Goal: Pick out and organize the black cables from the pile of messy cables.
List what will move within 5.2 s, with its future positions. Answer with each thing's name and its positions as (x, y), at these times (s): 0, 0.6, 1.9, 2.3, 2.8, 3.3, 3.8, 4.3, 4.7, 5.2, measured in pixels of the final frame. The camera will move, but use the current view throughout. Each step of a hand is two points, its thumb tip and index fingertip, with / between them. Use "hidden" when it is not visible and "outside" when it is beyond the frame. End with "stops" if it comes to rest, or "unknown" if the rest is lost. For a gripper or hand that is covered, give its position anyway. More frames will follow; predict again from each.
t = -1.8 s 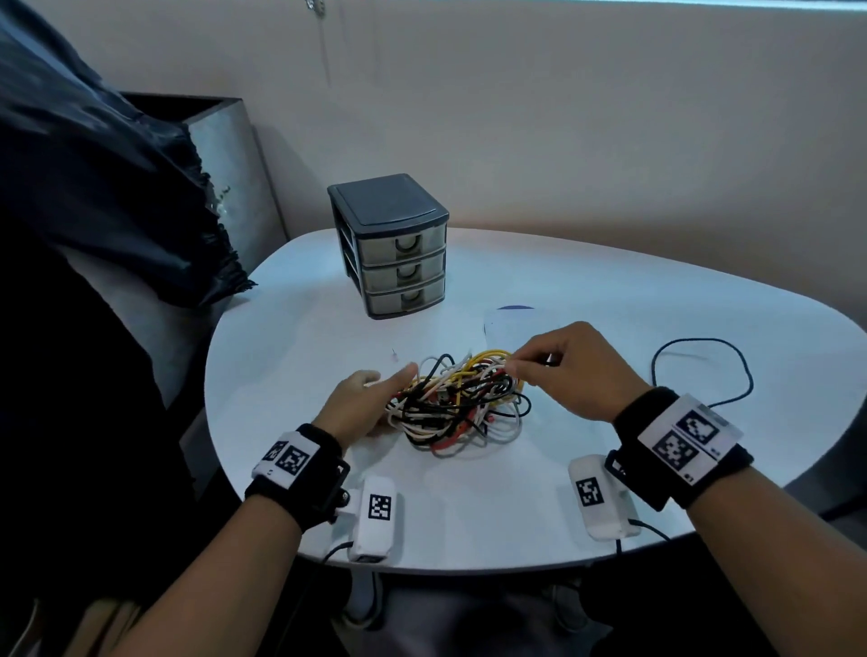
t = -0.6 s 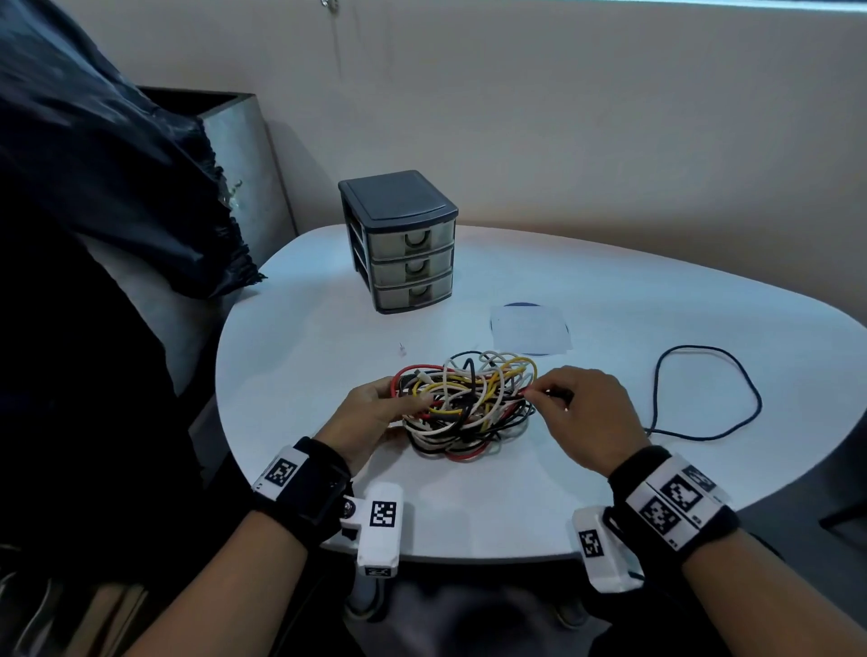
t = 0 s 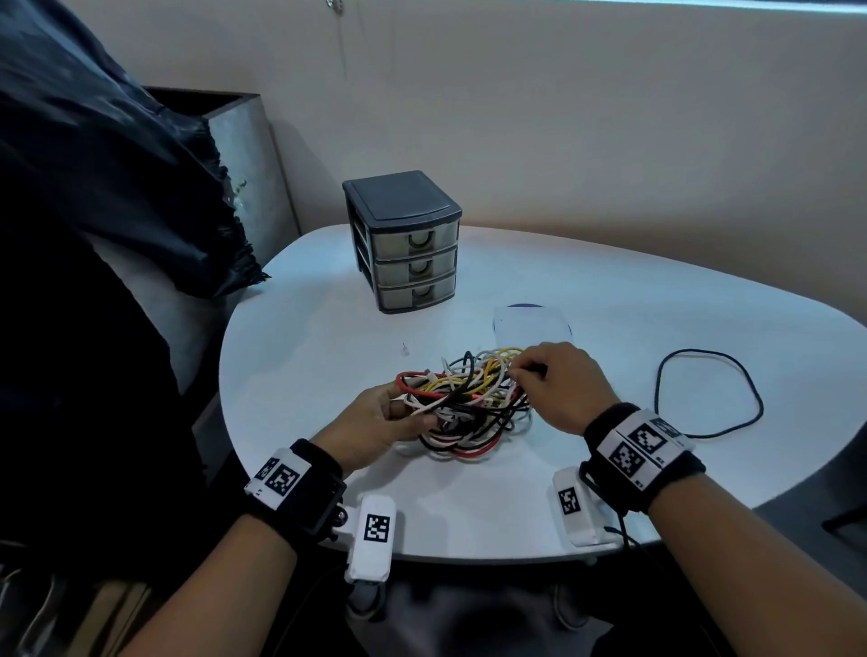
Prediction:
tangled bundle of colored cables: (467, 404) (468, 405) (455, 408) (470, 401) (464, 371) (466, 381) (442, 359) (465, 386) (443, 368) (455, 375)
long black cable: (732, 358) (732, 358) (732, 358) (727, 356) (517, 262) (656, 353) (625, 182) (547, 513) (718, 218) (682, 274)
left hand: (431, 423)/(436, 384) (424, 395)/(442, 391) (434, 374)/(441, 376) (441, 364)/(448, 373) (438, 318)/(433, 345) (471, 316)/(459, 344) (427, 308)/(421, 330) (467, 324)/(453, 355) (428, 309)/(419, 341) (455, 306)/(449, 332)
right hand: (516, 366)/(509, 374) (516, 370)/(510, 382) (483, 362)/(464, 343) (515, 323)/(507, 330) (532, 259)/(535, 276) (466, 329)/(483, 336) (642, 172)/(640, 194) (508, 377)/(517, 376) (745, 205)/(743, 223) (507, 331)/(529, 342)

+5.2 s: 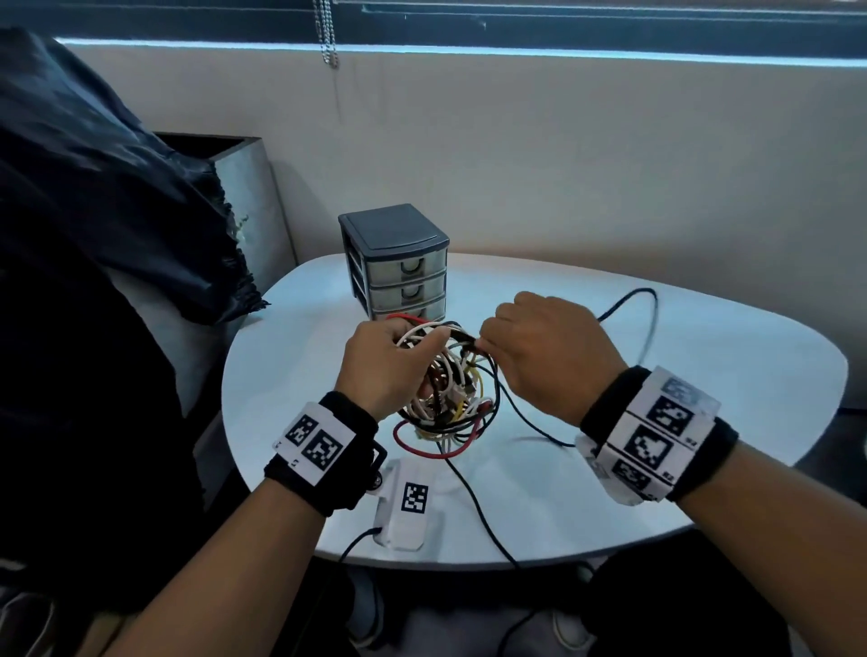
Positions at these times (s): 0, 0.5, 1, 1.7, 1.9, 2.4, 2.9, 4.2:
tangled bundle of colored cables: (446, 387) (456, 376) (439, 386) (415, 372) (421, 369) (434, 386) (394, 375) (355, 366)
long black cable: (637, 291) (578, 209) (582, 293) (659, 132) (552, 261) (606, 347) (673, 191) (593, 360)
left hand: (444, 324)/(439, 348) (425, 309)/(412, 353) (447, 314)/(441, 341) (414, 309)/(401, 332) (432, 310)/(413, 334) (453, 324)/(429, 347) (390, 307)/(375, 336) (355, 295)/(325, 333)
right hand: (491, 346)/(510, 354) (607, 188)/(605, 216) (477, 397)/(484, 366) (686, 95)/(668, 116) (598, 290)/(577, 266) (461, 352)/(491, 374) (804, 94)/(731, 182) (577, 248)/(586, 276)

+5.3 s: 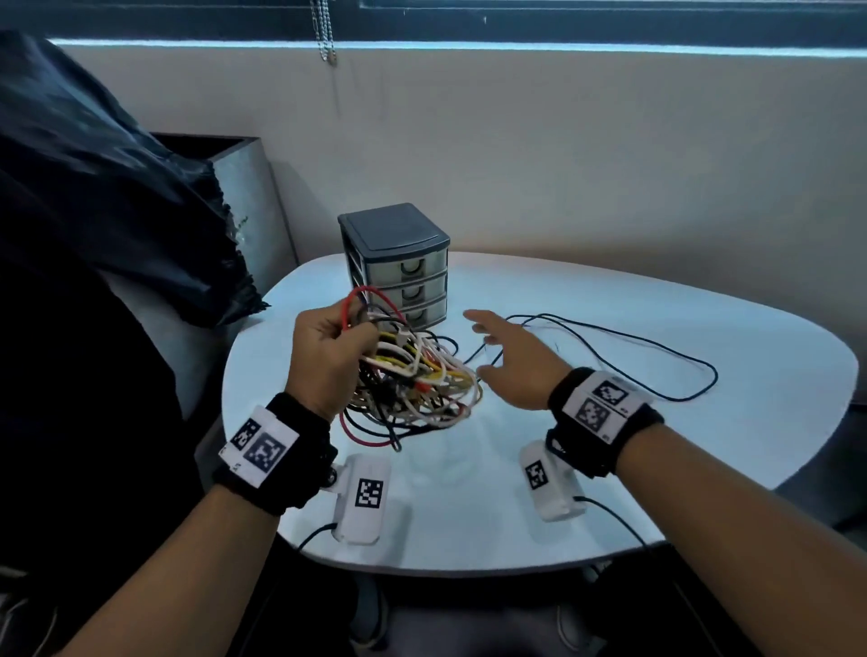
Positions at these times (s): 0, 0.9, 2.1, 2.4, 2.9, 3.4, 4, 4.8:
tangled bundle of colored cables: (409, 377) (410, 472) (468, 417) (470, 419) (458, 445) (473, 441) (469, 458) (515, 445)
left hand: (380, 333)/(383, 354) (394, 402)/(412, 444) (465, 450)/(458, 388) (477, 448)/(467, 394) (456, 408)/(451, 402) (480, 445)/(480, 398) (459, 420)/(464, 414) (525, 423)/(504, 356)
right hand: (476, 369)/(462, 316) (458, 412)/(480, 419) (500, 395)/(504, 401) (457, 427)/(472, 425) (484, 405)/(492, 417) (488, 390)/(485, 392) (497, 421)/(492, 425) (529, 400)/(508, 399)

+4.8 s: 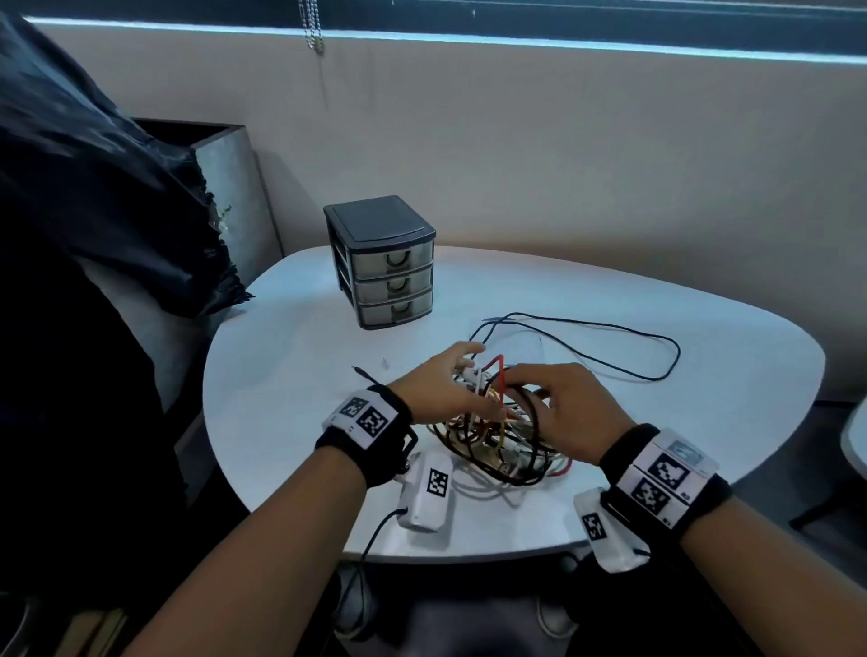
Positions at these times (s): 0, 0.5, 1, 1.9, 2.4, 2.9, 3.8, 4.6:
tangled bundle of colored cables: (496, 433) (488, 430) (405, 374) (368, 388) (433, 370) (388, 386) (425, 379) (377, 365)
long black cable: (623, 328) (623, 328) (590, 422) (687, 256) (650, 366) (565, 279) (623, 353) (570, 287)
left hand: (505, 413)/(487, 347) (477, 408)/(449, 397) (386, 359)/(364, 371) (347, 374)/(323, 391) (424, 375)/(400, 381) (369, 382)/(347, 400) (419, 383)/(407, 378) (354, 356)/(337, 371)
right hand: (510, 390)/(489, 388) (515, 383)/(512, 387) (592, 402)/(599, 388) (714, 292)/(705, 304) (494, 328)/(493, 309) (581, 294)/(582, 317) (461, 334)/(464, 318) (584, 285)/(584, 307)

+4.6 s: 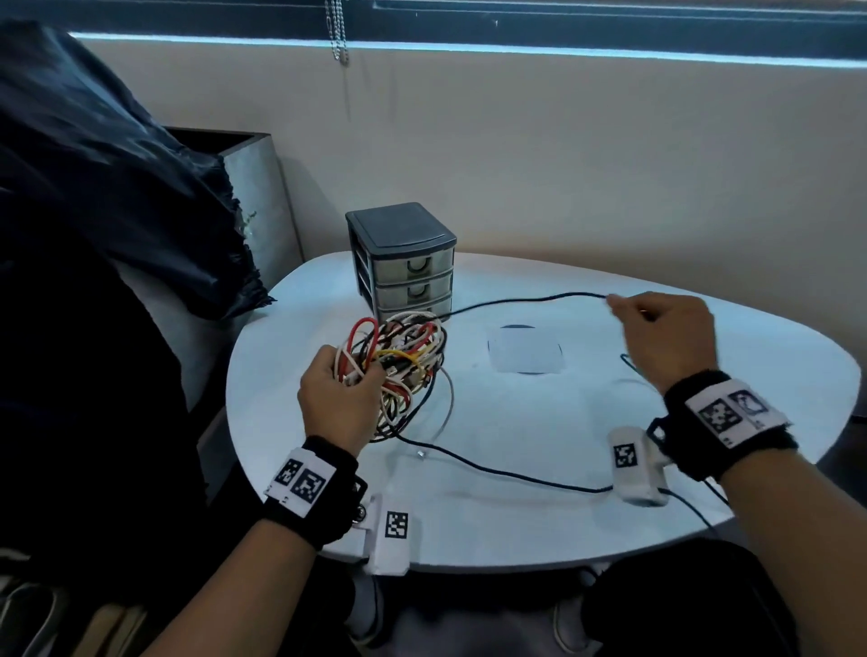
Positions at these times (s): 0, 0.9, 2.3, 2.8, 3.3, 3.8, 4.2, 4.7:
tangled bundle of colored cables: (400, 370) (396, 363) (423, 374) (429, 379) (443, 404) (442, 396) (436, 394) (433, 416)
long black cable: (596, 295) (623, 461) (624, 434) (629, 431) (634, 433) (627, 430) (620, 429) (617, 427)
left hand: (377, 361)/(360, 376) (364, 368)/(377, 365) (393, 405)/(426, 374) (411, 420)/(422, 383) (423, 392)/(442, 390) (417, 388)/(439, 382) (438, 400)/(435, 376) (406, 384)/(426, 387)
right hand: (611, 294)/(610, 316) (433, 431)/(470, 463) (455, 405)/(460, 449) (472, 409)/(469, 436) (486, 426)/(477, 421) (481, 427)/(469, 418) (487, 424)/(481, 433) (467, 446)/(470, 450)

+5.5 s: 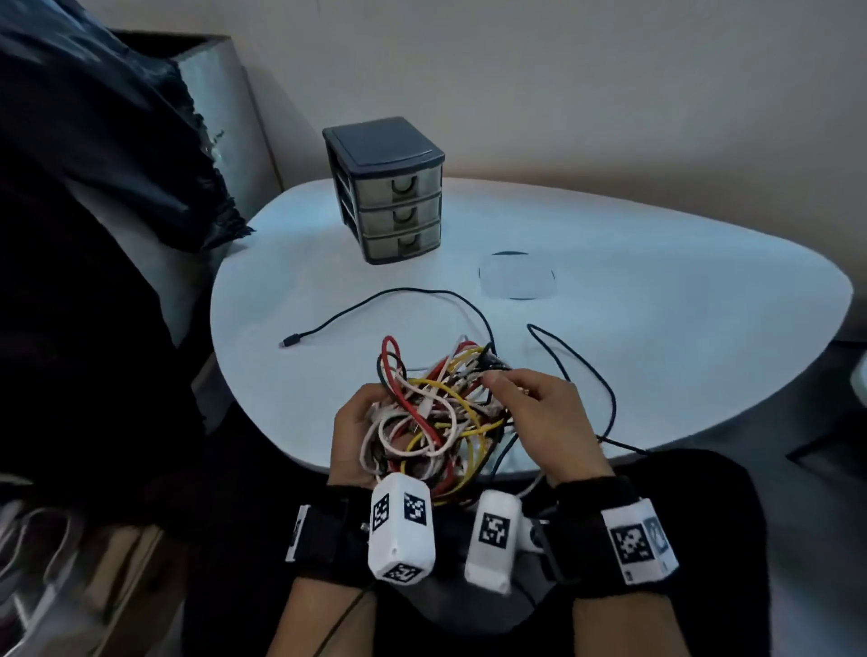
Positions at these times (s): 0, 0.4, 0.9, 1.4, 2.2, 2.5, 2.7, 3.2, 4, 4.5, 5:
tangled bundle of colored cables: (436, 417) (460, 434) (465, 434) (439, 436) (374, 359) (340, 358) (290, 365) (346, 361) (340, 361) (379, 363) (395, 374)
long black cable: (585, 363) (584, 380) (540, 366) (619, 363) (552, 376) (547, 367) (571, 316) (638, 329) (626, 327) stops
left hand: (404, 384)/(434, 385) (442, 392)/(452, 404) (435, 409)/(439, 399) (408, 418)/(415, 401) (335, 348)/(373, 329) (296, 347)/(335, 325) (252, 356)/(291, 342) (303, 348)/(338, 329) (301, 344)/(325, 332) (340, 341)/(357, 337) (395, 346)/(389, 342)
right hand: (487, 368)/(481, 380) (504, 388)/(502, 362) (545, 360)/(542, 359) (714, 337)/(708, 339) (415, 398)/(428, 409) (445, 388)/(452, 401) (600, 324)/(604, 345) (441, 359)/(455, 333) (470, 371)/(482, 396) (434, 390)/(435, 408) (448, 380)/(429, 383)

